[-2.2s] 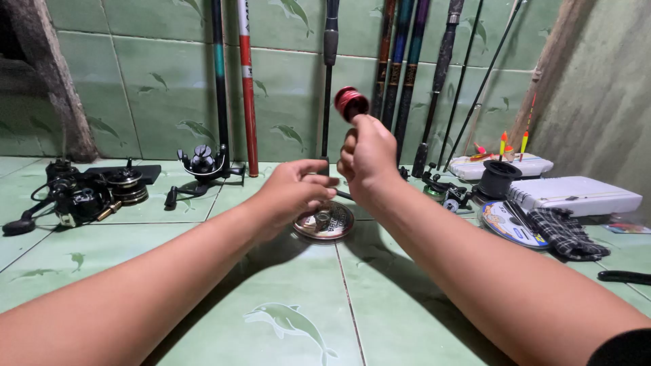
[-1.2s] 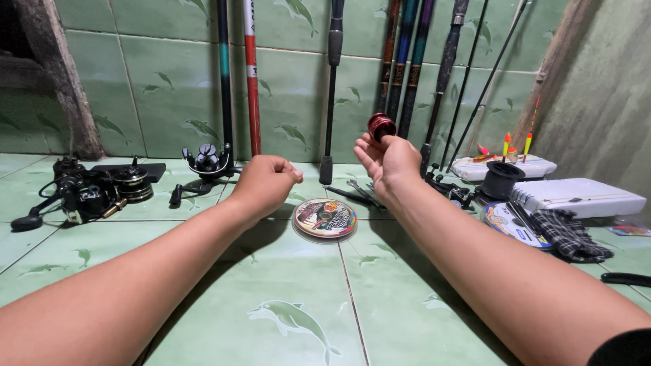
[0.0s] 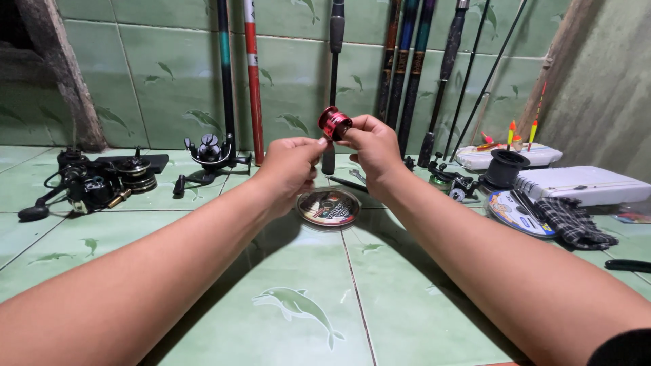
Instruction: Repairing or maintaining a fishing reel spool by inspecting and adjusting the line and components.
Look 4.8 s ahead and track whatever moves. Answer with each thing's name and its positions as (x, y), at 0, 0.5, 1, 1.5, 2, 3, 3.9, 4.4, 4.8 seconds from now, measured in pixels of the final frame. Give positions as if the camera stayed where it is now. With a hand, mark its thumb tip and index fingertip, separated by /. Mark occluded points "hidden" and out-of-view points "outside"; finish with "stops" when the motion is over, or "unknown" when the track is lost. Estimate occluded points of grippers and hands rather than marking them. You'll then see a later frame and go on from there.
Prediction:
red metal reel spool: (334, 123) (324, 140) (317, 149) (324, 160) (322, 176) (324, 163) (317, 158) (322, 178) (321, 153)
left hand: (325, 141)/(326, 150) (316, 148)/(317, 158) (304, 164)/(307, 165) (315, 177)/(312, 176) (312, 175)/(309, 171) (312, 169)/(310, 169) (307, 168)/(311, 176) (311, 161)/(309, 167) (313, 168)/(313, 174)
right hand: (337, 132)/(342, 129) (330, 146)/(323, 126) (312, 151)/(320, 137) (320, 176)/(317, 152) (325, 191)/(322, 170) (322, 167)/(323, 160) (319, 164)/(324, 155) (332, 167)/(324, 169) (330, 143)/(330, 147)

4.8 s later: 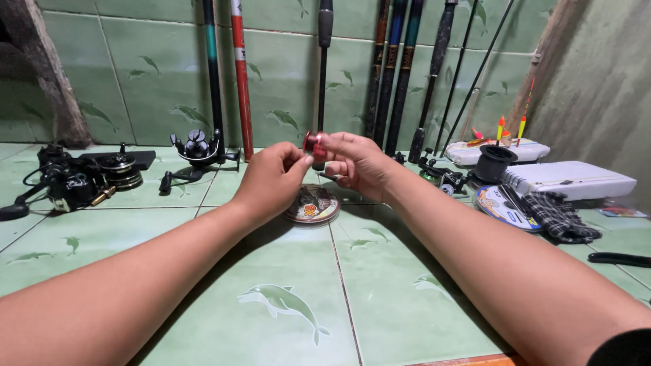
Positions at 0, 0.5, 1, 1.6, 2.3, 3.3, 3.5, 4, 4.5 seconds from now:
red metal reel spool: (315, 147) (311, 172) (309, 151) (311, 144) (313, 145) (310, 173) (314, 158) (312, 174) (310, 159)
right hand: (324, 136)/(324, 141) (317, 166)/(310, 165) (308, 156)/(315, 151) (320, 134)/(318, 141) (322, 131)/(319, 143) (313, 171)/(315, 170) (325, 148)/(315, 153) (319, 159)/(317, 166) (310, 156)/(316, 157)

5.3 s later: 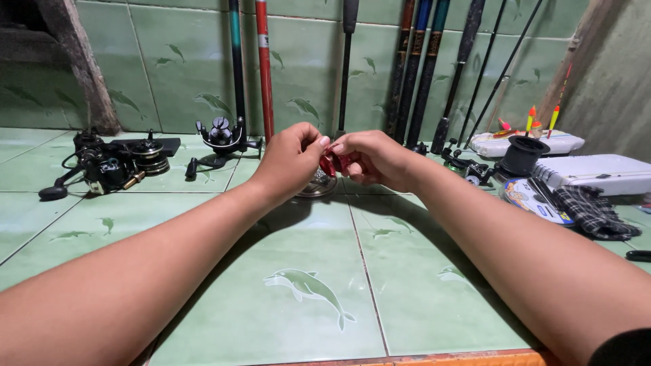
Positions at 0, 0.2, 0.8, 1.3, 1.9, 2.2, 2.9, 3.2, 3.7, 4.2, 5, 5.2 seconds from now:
red metal reel spool: (334, 162) (338, 143) (336, 147) (330, 159) (328, 161) (329, 131) (331, 128) (333, 156) (332, 134) (335, 120) (334, 133) (332, 156)
right hand: (341, 145)/(339, 154) (347, 125)/(347, 143) (344, 132)/(339, 138) (340, 146)/(340, 158) (336, 150)/(334, 155) (339, 123)/(341, 132) (336, 111)/(333, 125) (338, 144)/(339, 149) (338, 120)/(339, 127) (347, 103)/(343, 124) (341, 115)/(344, 127) (339, 141)/(343, 152)

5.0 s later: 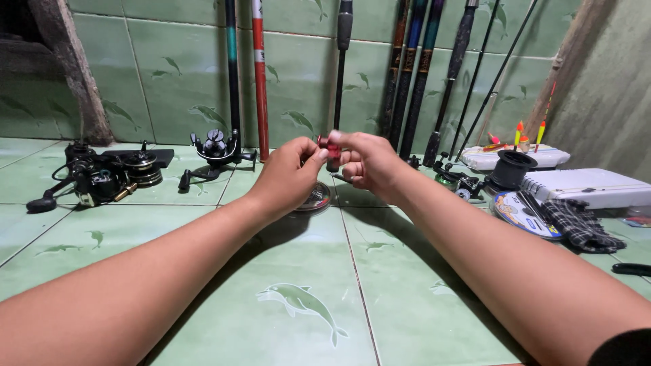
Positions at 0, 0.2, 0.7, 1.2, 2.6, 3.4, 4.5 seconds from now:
red metal reel spool: (329, 148) (327, 171) (330, 164) (328, 147) (326, 169) (324, 173) (326, 164)
left hand: (322, 152)/(323, 166) (315, 150)/(315, 164) (310, 141)/(312, 160) (317, 152)/(315, 165) stops
right hand: (336, 132)/(339, 143) (333, 156)/(337, 167) (334, 152)/(331, 159) (334, 134)/(336, 143) (338, 158)/(329, 163) (331, 160)/(329, 169) (328, 156)/(332, 158)

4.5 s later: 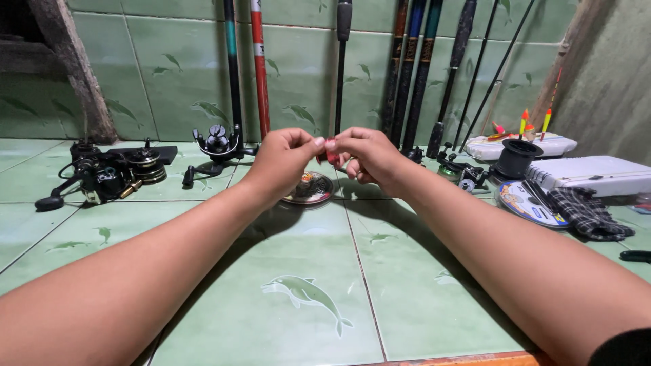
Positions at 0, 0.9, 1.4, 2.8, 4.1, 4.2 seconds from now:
red metal reel spool: (329, 151) (327, 142) (328, 135) (327, 160) (333, 140) (330, 130)
left hand: (320, 139)/(323, 153) (321, 146)/(321, 160) (320, 151)/(317, 165) (319, 138)/(316, 154) (313, 139)/(316, 157) (313, 146)/(321, 166)
right hand: (331, 144)/(334, 145) (334, 134)/(337, 137) (335, 125)/(334, 134) (331, 145)/(338, 157) (340, 119)/(340, 142) (340, 114)/(338, 133)

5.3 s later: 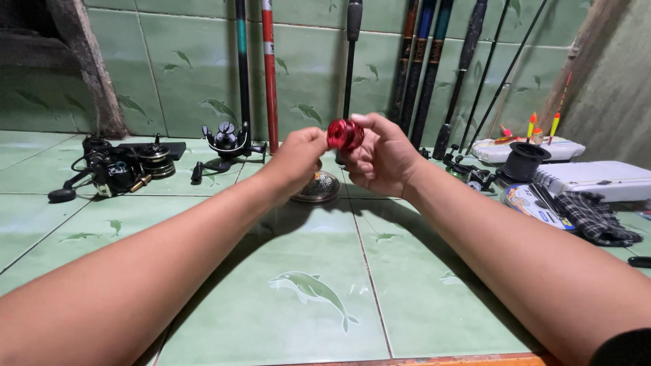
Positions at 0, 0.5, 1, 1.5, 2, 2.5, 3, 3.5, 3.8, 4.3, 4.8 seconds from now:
red metal reel spool: (344, 135) (335, 160) (334, 150) (336, 136) (339, 125) (341, 130) (336, 162) (338, 146) (334, 160) (335, 135) (336, 164)
left hand: (329, 139)/(339, 151) (324, 134)/(327, 147) (328, 145)/(330, 152) (333, 142)/(331, 157) (327, 141)/(330, 159) (327, 140)/(332, 154) (326, 137)/(328, 154) (329, 142)/(332, 158) (323, 141)/(324, 155) (322, 141)/(329, 162) (326, 145)/(321, 151)
right hand: (355, 114)/(350, 138) (342, 144)/(346, 160) (336, 137)/(340, 143) (343, 122)/(346, 133) (347, 116)/(346, 130) (352, 113)/(348, 133) (342, 148)/(341, 156) (340, 131)/(343, 139) (338, 153)/(337, 158) (345, 120)/(341, 130) (338, 152)/(339, 159)

